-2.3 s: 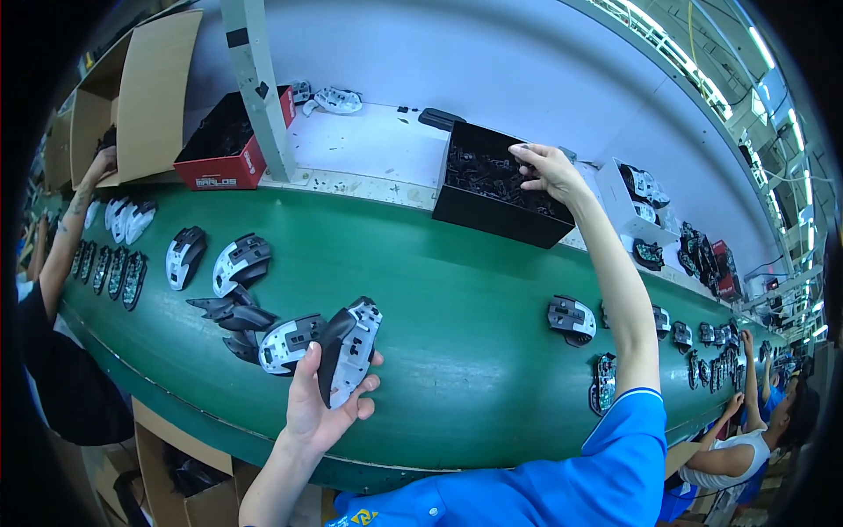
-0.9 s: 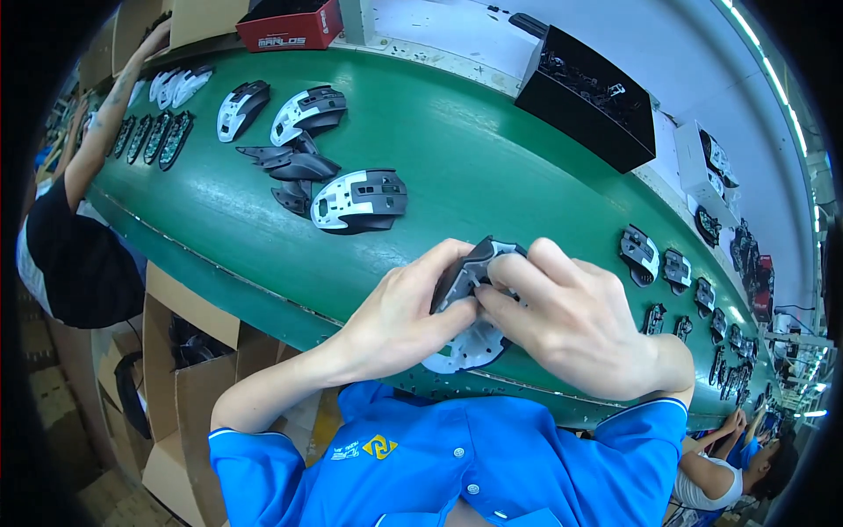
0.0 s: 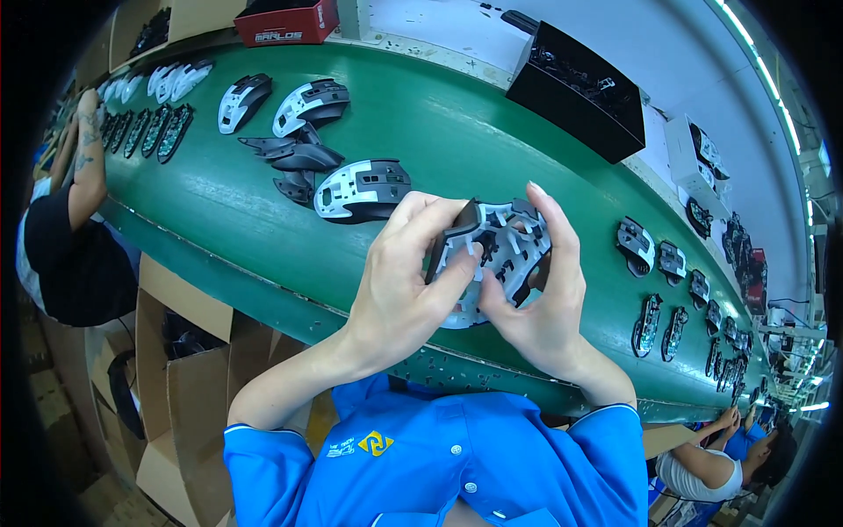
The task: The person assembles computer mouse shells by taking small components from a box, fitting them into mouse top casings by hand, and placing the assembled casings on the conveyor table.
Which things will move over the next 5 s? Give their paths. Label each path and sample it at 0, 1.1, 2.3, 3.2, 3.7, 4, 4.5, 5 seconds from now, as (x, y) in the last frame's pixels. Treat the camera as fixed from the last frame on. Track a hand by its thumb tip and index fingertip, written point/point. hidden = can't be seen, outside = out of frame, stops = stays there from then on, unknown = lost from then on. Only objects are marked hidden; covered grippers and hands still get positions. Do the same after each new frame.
grey and white mouse top casing: (487, 258) (577, 193) (604, 226) stops
grey and white mouse top casing: (362, 190) (374, 199) (385, 148) (385, 212) (437, 284) (430, 286) (425, 256) (434, 247)
small black plastic clip: hidden hidden (581, 75) (469, 177) (445, 268) (439, 266) (421, 243) (431, 230)
left hand: (470, 255)/(475, 214) (367, 236)/(357, 148) (352, 132)/(403, 137) (348, 176)/(410, 187) (435, 270)/(452, 261) (430, 290)/(442, 250) (406, 251)/(415, 216) (415, 252)/(423, 199)
right hand: (489, 274)/(532, 186) (592, 232)/(568, 195) (590, 64)/(585, 71) (488, 183)/(482, 178) (505, 304)/(487, 281) (497, 307)/(468, 276) (439, 266)/(434, 184) (437, 261)/(474, 161)

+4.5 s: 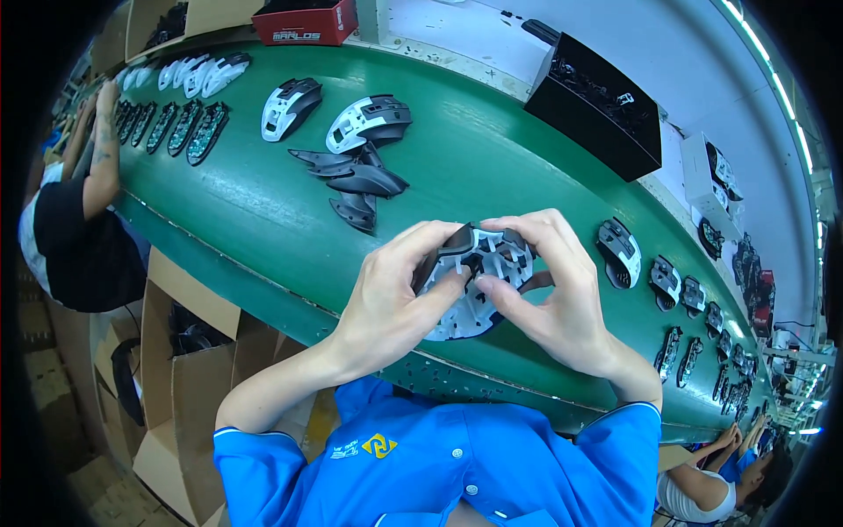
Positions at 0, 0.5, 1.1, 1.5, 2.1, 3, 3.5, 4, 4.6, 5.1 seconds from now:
grey and white mouse top casing: (474, 281) (485, 273) (494, 277) (550, 249) (585, 208) stops
grey and white mouse top casing: (367, 123) (367, 123) (367, 123) (367, 123) (374, 108) (447, 319) (452, 338) (464, 298) (462, 278) (477, 287)
small black plastic clip: (472, 269) (484, 260) (491, 273) (546, 241) hidden hidden hidden hidden hidden hidden
small black plastic clip: (434, 317) (434, 317) (434, 317) (434, 317) (437, 324) (444, 340) (455, 336) (464, 286) (456, 266) (472, 282)
left hand: (457, 275)/(465, 242) (469, 279)/(477, 230) (460, 297)/(467, 229) (420, 238)/(410, 126) (404, 115)/(377, 80) (424, 289)/(481, 315) (445, 337)/(466, 295) (450, 291)/(464, 251) (434, 274)/(439, 226) (434, 320)/(437, 247)
right hand: (486, 290)/(490, 219) (484, 286)/(530, 205) (482, 292)/(532, 219) (555, 265)/(531, 177) (462, 349)/(435, 332) (500, 355)/(481, 337) (501, 355)/(479, 348) (475, 305)/(473, 219) (452, 307)/(509, 205) (466, 310)/(522, 226)

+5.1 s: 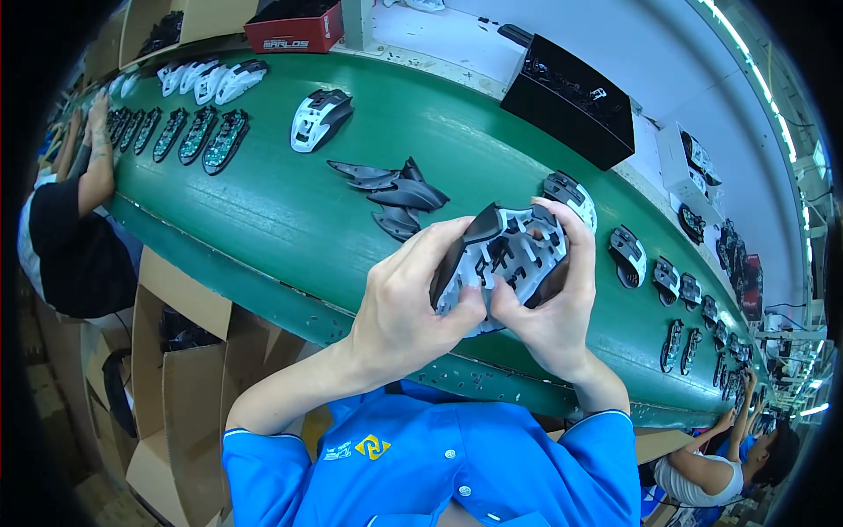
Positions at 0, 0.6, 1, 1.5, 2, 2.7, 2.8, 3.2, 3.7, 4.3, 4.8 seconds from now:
grey and white mouse top casing: (498, 263) (515, 244) (518, 225) (521, 239) (537, 235) stops
white mouse top casing: hidden outside outside outside (465, 37) (358, 116) (378, 109) (422, 136) (406, 191) (236, 143) (232, 163)
black curved side panel: (408, 195) (408, 195) (408, 195) (408, 195) (408, 195) (420, 214) (428, 206) (486, 171) (424, 223) (266, 165) (256, 173)
small black plastic clip: (499, 253) (511, 233) hidden hidden hidden hidden hidden hidden hidden hidden hidden
left hand: (468, 290)/(468, 224) (477, 298)/(455, 178) (389, 51)/(397, 20) (405, 9)/(407, 5) (448, 83)/(442, 81) (321, 178)/(321, 158) (334, 170)/(336, 151) (382, 196)/(391, 170) (409, 265)/(415, 231) (266, 203)/(248, 197) (248, 212)/(231, 204)
right hand: (494, 280)/(541, 200) (529, 250)/(514, 174) (525, 245)/(501, 229) (526, 271)/(522, 254) (489, 238)/(481, 210) (426, 230)/(436, 199) (432, 225)/(434, 206) (489, 167)/(483, 169) (450, 228)/(452, 210) (421, 3)/outside outside

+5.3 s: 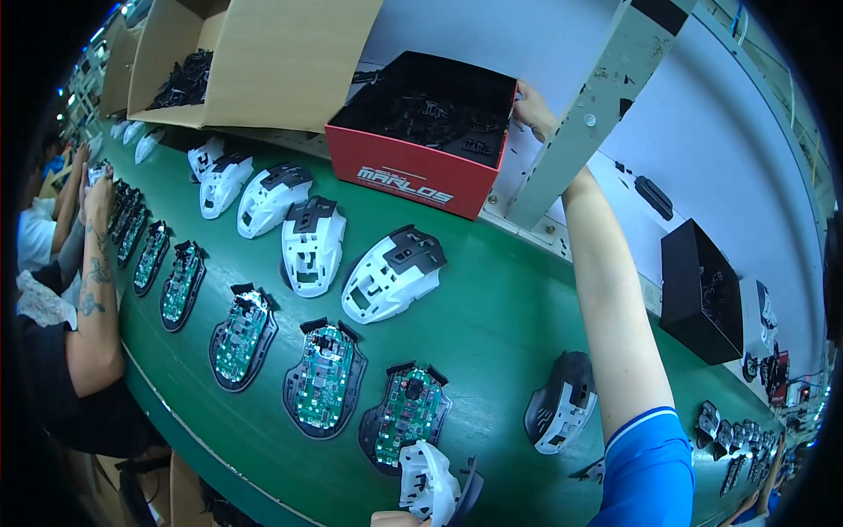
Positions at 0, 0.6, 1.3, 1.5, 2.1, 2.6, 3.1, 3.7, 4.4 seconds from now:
white mouse top casing: (428, 482) (416, 476) (412, 475) (469, 497) (635, 519) outside outside outside outside
white mouse top casing with dark front: (519, 108) (601, 120) (621, 357) (617, 367) (636, 379) stops
black curved side panel: (468, 494) (455, 490) (451, 490) (507, 502) outside outside outside outside outside
left hand: outside/(435, 524) (449, 523)/(427, 521) (445, 515)/(424, 513) outside/(470, 526) outside outside outside outside/(632, 508) outside
right hand: (505, 98)/(498, 83) (598, 119)/(593, 117) (650, 383)/(650, 374) (646, 403)/(642, 388) (693, 495)/(704, 464) outside outside outside outside

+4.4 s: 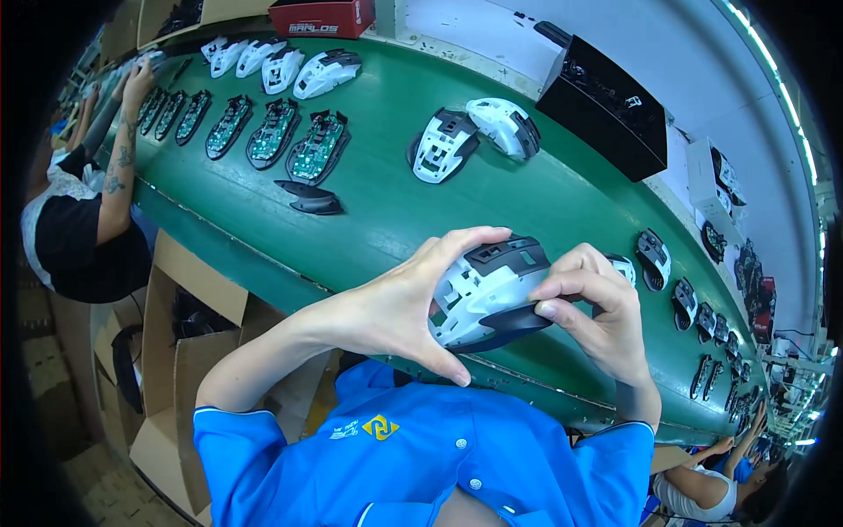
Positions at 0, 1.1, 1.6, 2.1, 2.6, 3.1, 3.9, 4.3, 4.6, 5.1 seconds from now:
white mouse top casing: (485, 292) (476, 298) (480, 291) (468, 271) (463, 281) (450, 281) (438, 289) (435, 308) (425, 307) (429, 288)
black curved side panel: (511, 320) (488, 339) (489, 333) (480, 313) (479, 321) (473, 318) hidden hidden hidden (448, 257)
left hand: (459, 378)/(499, 229) (450, 360)/(492, 249) (447, 356)/(494, 245) (447, 337)/(460, 220) (433, 354)/(449, 233) (427, 348)/(437, 249) (456, 296)/(457, 284) (443, 313)/(444, 304) (438, 309)/(439, 303) (439, 285)/(449, 246)
right hand: (536, 313)/(531, 295) (510, 342)/(500, 220) (508, 343)/(493, 206) (491, 320)/(481, 209) (494, 323)/(493, 219) (485, 312)/(486, 224) (456, 275)/(435, 237) (454, 295)/(420, 257) (452, 297)/(413, 258) (451, 263)/(434, 224)

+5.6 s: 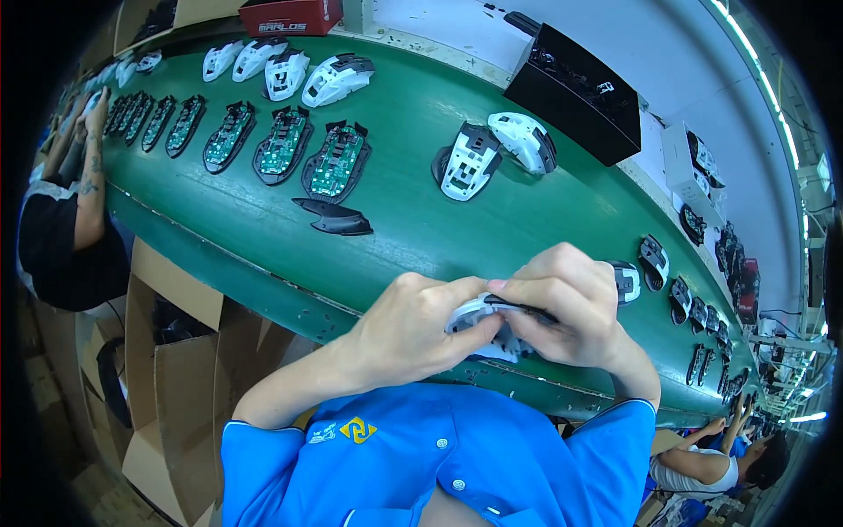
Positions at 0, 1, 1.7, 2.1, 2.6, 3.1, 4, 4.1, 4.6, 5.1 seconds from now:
white mouse top casing: (491, 325) (487, 309) (477, 297) (477, 284) (456, 265) (468, 255) (313, 199) (329, 190) (333, 185) (356, 233)
black curved side panel: (516, 307) hidden hidden hidden (480, 297) (468, 297) (283, 205) (302, 197) (307, 188) hidden
small black plastic clip: hidden hidden hidden hidden hidden hidden (593, 74) (594, 76) (550, 105) (406, 220)
left hand: (493, 324)/(495, 289) (464, 330)/(491, 280) (444, 291)/(476, 247) (436, 285)/(466, 239) (436, 262)/(464, 243) (444, 309)/(474, 172) (259, 174)/(352, 197) (286, 166)/(366, 193) (288, 157)/(369, 174) (317, 200)/(395, 205)
right hand: (505, 304)/(500, 285) (500, 318)/(505, 309) (497, 318)/(500, 301) (506, 305)/(497, 290) (533, 255)/(466, 186) (472, 326)/(493, 198) (603, 76)/(602, 72) (609, 78)/(607, 73) (580, 59)/(584, 47) (408, 241)/(407, 224)

